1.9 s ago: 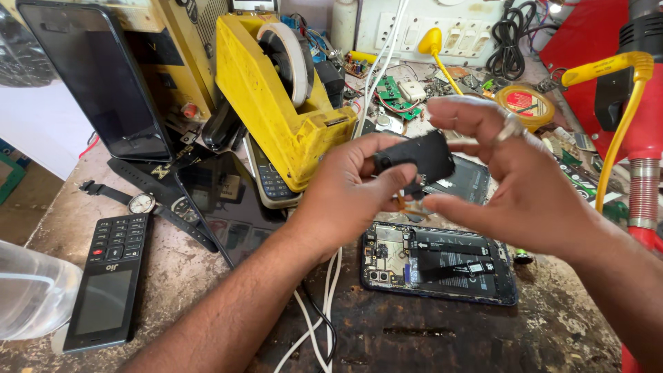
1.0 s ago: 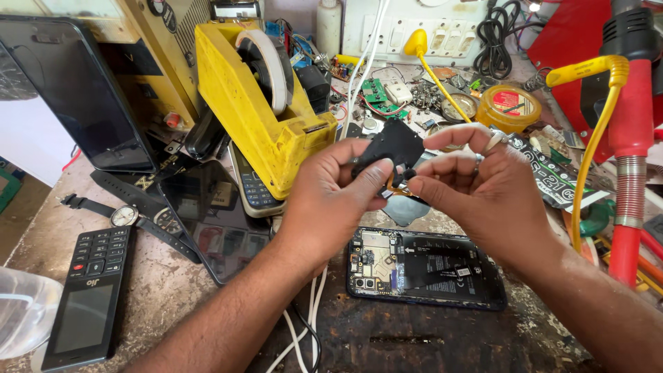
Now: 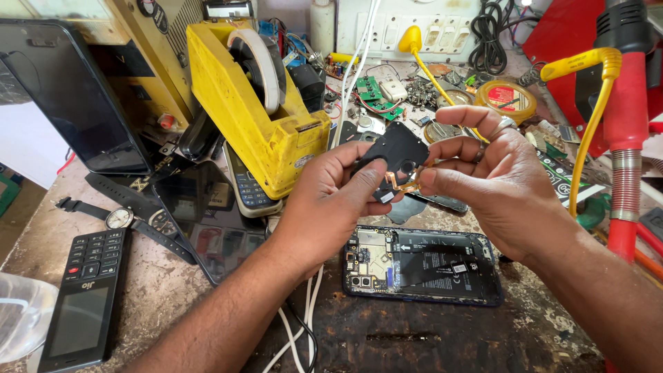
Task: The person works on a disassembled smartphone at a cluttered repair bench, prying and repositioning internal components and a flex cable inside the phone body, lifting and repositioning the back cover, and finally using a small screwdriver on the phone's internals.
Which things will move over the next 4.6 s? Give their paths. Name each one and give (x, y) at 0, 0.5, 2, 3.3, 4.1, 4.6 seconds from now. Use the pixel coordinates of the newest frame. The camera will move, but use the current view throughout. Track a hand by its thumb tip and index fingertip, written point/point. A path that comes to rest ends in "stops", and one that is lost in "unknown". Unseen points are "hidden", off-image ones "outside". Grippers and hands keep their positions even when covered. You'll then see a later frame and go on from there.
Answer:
black plastic cover plate with orange flex cable: (394, 159) (400, 163) (391, 175) (388, 180) (388, 175) (390, 180)
left hand: (384, 165)/(398, 158) (388, 171)/(399, 167) (399, 193)/(389, 160) (394, 191)/(392, 163) (392, 183)/(387, 158) (384, 164)/(399, 161)
right hand: (428, 177)/(442, 119) (427, 180)/(438, 121) (424, 187)/(426, 126) (426, 191)/(426, 126) (422, 190)/(426, 129) (425, 176)/(431, 127)

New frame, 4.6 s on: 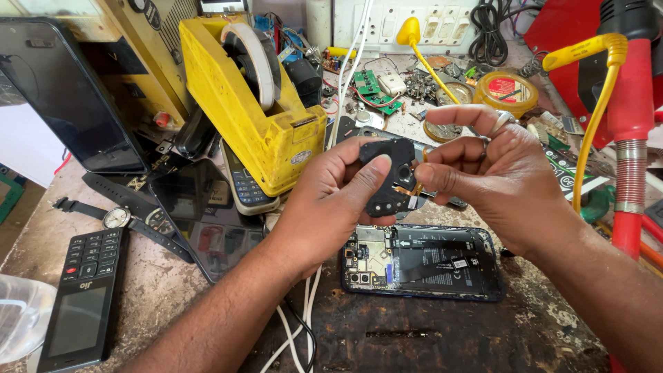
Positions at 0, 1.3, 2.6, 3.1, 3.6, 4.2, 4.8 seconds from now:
black plastic cover plate with orange flex cable: (390, 176) (385, 174) (388, 152) (386, 159) (390, 162) (390, 175) (388, 180)
left hand: (383, 160)/(399, 157) (377, 159)/(396, 159) (376, 155)/(382, 145) (377, 161)/(383, 149) stops
right hand: (425, 171)/(431, 122) (431, 162)/(430, 132) (440, 158)/(429, 142) (431, 171)/(425, 158) (420, 180)/(420, 168) (416, 191)/(406, 181) (419, 181)/(413, 164)

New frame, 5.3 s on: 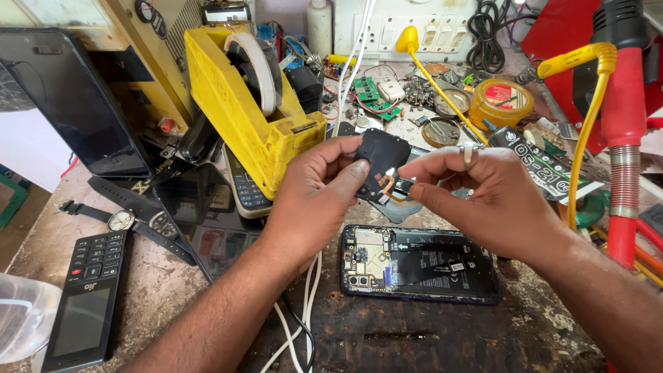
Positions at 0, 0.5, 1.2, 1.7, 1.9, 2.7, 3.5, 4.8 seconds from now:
black plastic cover plate with orange flex cable: (380, 166) (379, 161) (387, 168) (386, 174) (384, 175) (387, 188) (385, 183) (388, 190)
left hand: (362, 168)/(370, 149) (363, 165)/(365, 147) (384, 179)/(388, 160) (379, 173)/(390, 162) (374, 173)/(387, 158) (382, 204)/(392, 159) (388, 196)/(397, 158) (386, 204)/(390, 138)
right hand: (420, 190)/(411, 174) (421, 181)/(413, 166) (416, 188)/(412, 173) (414, 189)/(412, 179) (414, 189)/(412, 178) (416, 189)/(405, 162) (415, 188)/(409, 168) (406, 197)/(402, 168)

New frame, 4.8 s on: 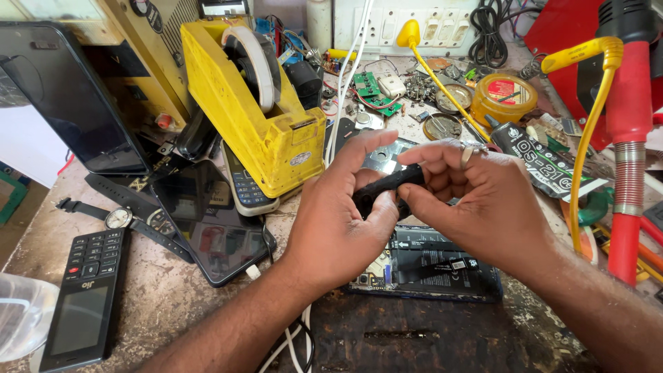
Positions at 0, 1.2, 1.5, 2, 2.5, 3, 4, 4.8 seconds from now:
black plastic cover plate with orange flex cable: (388, 186) (385, 187) (389, 185) (399, 173) (407, 169) (410, 168) (404, 178) (394, 185)
left hand: (387, 201)/(391, 134) (383, 201)/(378, 124) (383, 201)/(382, 115) (386, 194)/(382, 136) (392, 184)/(399, 131) (379, 154)/(393, 142) (403, 189)/(406, 148) (393, 195)/(407, 178)
right hand: (407, 195)/(403, 164) (401, 195)/(400, 161) (406, 197)/(403, 177) (417, 183)/(418, 165) (425, 169)/(429, 147) (420, 209)/(409, 168) (429, 182)/(412, 163) (423, 197)/(429, 184)

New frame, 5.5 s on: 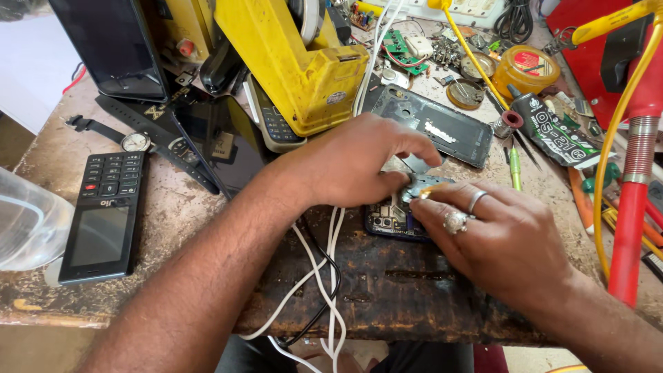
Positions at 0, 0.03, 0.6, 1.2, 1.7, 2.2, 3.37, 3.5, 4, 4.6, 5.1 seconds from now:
black plastic cover plate with orange flex cable: (423, 182) (423, 183) (424, 182) (409, 184) (415, 184) stops
left hand: (401, 184)/(435, 162) (402, 189)/(434, 167) (405, 198)/(433, 163) (396, 191)/(420, 154) (407, 207)/(401, 179) (407, 218)/(393, 179) (415, 214)/(406, 167) (416, 214)/(406, 166) (415, 215)/(408, 167) (414, 212)/(406, 167) (412, 201)/(403, 160)
right hand: (425, 220)/(422, 210) (425, 219)/(421, 210) (427, 228)/(421, 214) (424, 227)/(418, 216) (435, 226)/(430, 216) (440, 238)/(441, 233) (431, 246)/(425, 226) (432, 248)/(425, 229) (432, 248)/(428, 227) (432, 250)/(423, 226) (428, 250)/(423, 231)

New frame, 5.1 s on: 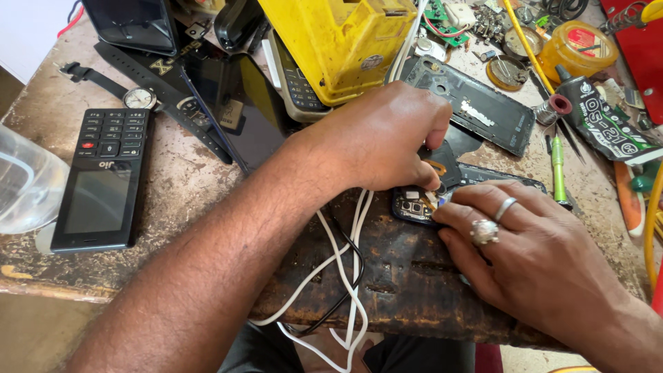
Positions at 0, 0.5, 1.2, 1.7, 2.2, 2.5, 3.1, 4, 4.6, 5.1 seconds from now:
black plastic cover plate with orange flex cable: (440, 169) (421, 167) (407, 167) (407, 167) (407, 167) (407, 167) (407, 167) (417, 175) (412, 167) (419, 172)
small piece of clear tape: hidden hidden hidden hidden outside (384, 38) (375, 67) (491, 131) (474, 153) (449, 202)
left hand: (432, 186)/(426, 141) (409, 149)/(418, 127) outside (363, 84)/(331, 1) (368, 76)/outside (368, 71)/outside (368, 66)/(383, 20) (422, 213)/(438, 180) (414, 181)/(411, 172) (424, 185)/(421, 170)
right hand: (445, 239)/(442, 219) (466, 231)/(467, 222) (461, 206)/(446, 180) outside/(382, 28) outside/(400, 2) (396, 35)/(398, 48) (378, 59)/(380, 75) (566, 117)/(493, 132) (516, 140)/(470, 163) (517, 175)/(444, 205)

